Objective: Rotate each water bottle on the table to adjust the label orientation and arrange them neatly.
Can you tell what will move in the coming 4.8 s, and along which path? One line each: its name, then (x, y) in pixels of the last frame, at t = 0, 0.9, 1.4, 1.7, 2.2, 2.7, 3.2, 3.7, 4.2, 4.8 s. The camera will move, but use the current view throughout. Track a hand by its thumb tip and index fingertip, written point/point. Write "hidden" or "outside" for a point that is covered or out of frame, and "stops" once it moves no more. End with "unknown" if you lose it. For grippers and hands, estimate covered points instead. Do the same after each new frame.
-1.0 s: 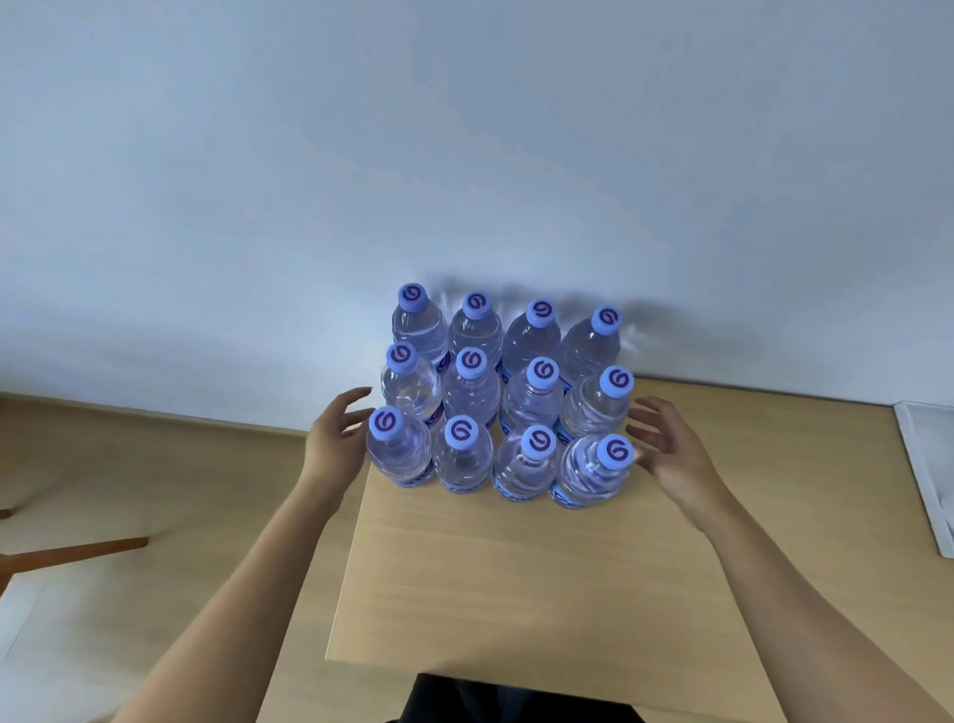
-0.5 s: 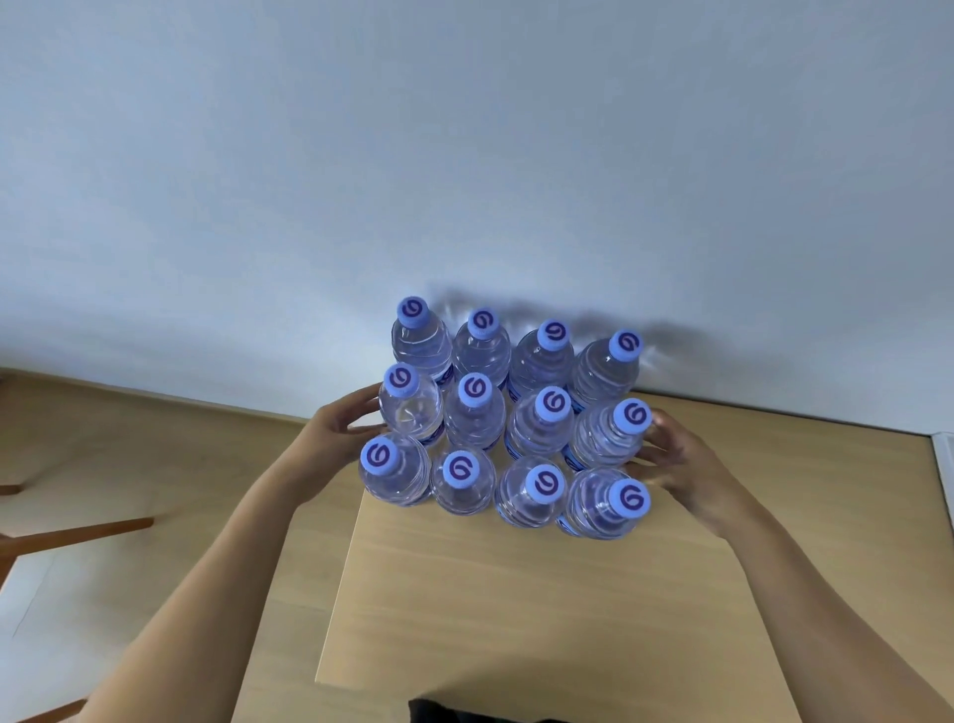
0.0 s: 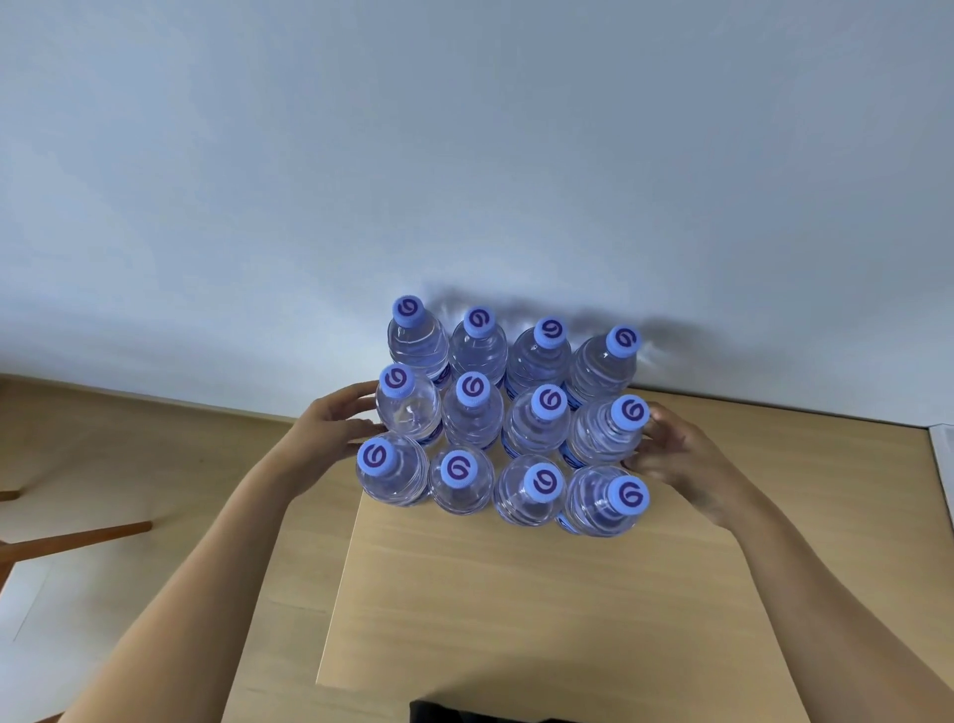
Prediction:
clear water bottle with blue cap: (392, 471) (392, 471) (392, 471) (392, 471) (387, 481) (390, 477) (383, 492) stops
clear water bottle with blue cap: (462, 482) (462, 482) (462, 482) (462, 482) (462, 482) (462, 482) (455, 496) (450, 501) (456, 508) (456, 508)
left hand: (375, 427)/(393, 387) (392, 364)/(404, 341) (357, 389)/(360, 379) (363, 451)/(382, 437) (381, 490)/(392, 433) (383, 486)/(390, 431) (461, 496)/(476, 436) (460, 486)/(482, 448) (549, 502)/(540, 451) (640, 521)/(628, 469)
right hand: (627, 467)/(611, 417) (630, 406)/(621, 362) (648, 466)/(646, 425) (596, 571)/(610, 536) (405, 541)/(437, 513) (375, 499)/(411, 492) (439, 509)/(480, 501) (449, 511)/(470, 510) (501, 513)/(531, 517) (552, 528)/(603, 524)

